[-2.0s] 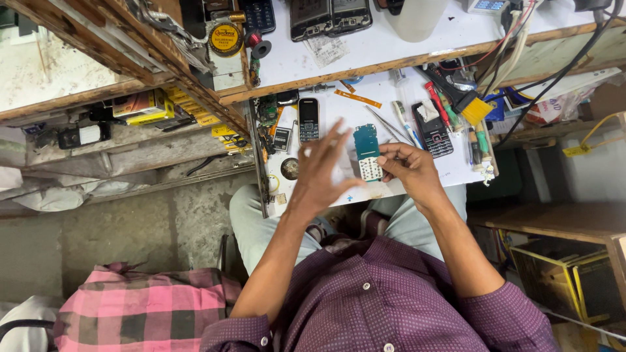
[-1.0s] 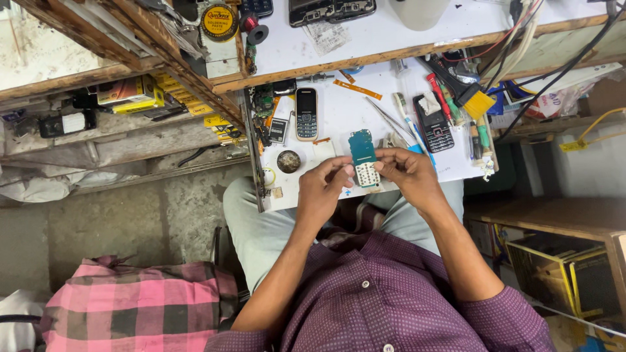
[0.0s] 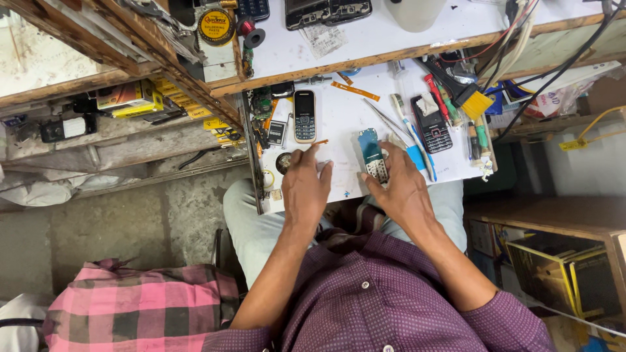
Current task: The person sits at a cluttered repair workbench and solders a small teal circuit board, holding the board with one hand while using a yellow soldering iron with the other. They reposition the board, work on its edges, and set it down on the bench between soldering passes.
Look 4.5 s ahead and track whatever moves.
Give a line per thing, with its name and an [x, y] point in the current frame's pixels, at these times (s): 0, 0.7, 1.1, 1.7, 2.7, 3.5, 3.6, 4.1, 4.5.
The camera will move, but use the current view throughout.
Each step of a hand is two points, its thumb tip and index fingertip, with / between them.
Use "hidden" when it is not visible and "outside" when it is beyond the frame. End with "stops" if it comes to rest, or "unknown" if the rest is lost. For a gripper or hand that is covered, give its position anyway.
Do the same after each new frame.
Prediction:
small white-backed LCD screen with orange ribbon: [322, 153] [322, 153] [327, 153] [319, 153] [365, 164] [405, 151] [407, 153] [389, 168] [393, 165]
left hand: [330, 164]/[319, 147] [337, 161]/[312, 146] [340, 162]/[313, 141] [310, 158]/[308, 145] [347, 167]/[350, 159] [350, 165]/[348, 159] [351, 166]/[343, 151] [361, 154]/[351, 136] [365, 165]/[354, 139]
right hand: [364, 178]/[384, 143] [355, 180]/[374, 156] [369, 172]/[389, 151] [378, 172]/[385, 158] [374, 160]/[364, 160] [412, 142]/[407, 139] [415, 139]/[411, 139] [395, 157]/[386, 158] [399, 155]/[392, 152]

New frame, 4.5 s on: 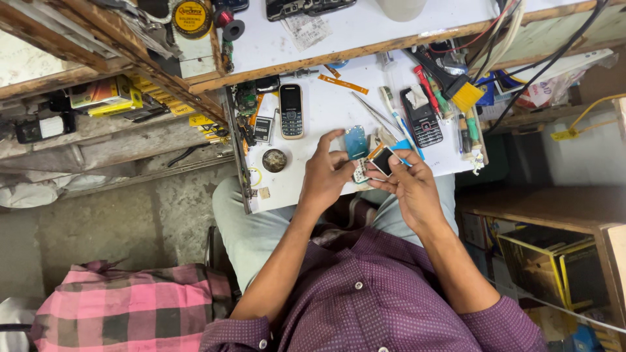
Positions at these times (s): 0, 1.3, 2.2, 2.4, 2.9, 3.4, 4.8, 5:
teal phone circuit board with white keypad: [358, 154] [328, 150] [324, 153] stops
small white-backed LCD screen with orange ribbon: [383, 160] [351, 170] [341, 170] stops
left hand: [355, 161]/[344, 133] [335, 156]/[328, 126] [332, 152]/[330, 131] stops
right hand: [390, 150]/[382, 147] [355, 164]/[340, 151] [348, 167]/[328, 151] stops

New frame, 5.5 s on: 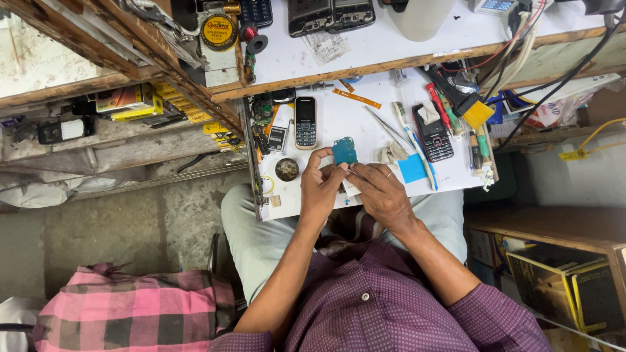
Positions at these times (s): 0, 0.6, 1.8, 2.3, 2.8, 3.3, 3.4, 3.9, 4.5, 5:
right hand: [355, 177]/[336, 161] [344, 190]/[340, 162] [345, 195]/[342, 165] [340, 195]/[339, 163] [341, 198]/[341, 167] [342, 198]/[341, 167] [342, 199]/[340, 168] [352, 159]/[350, 150] [351, 157]/[348, 153] [351, 153]/[349, 150]

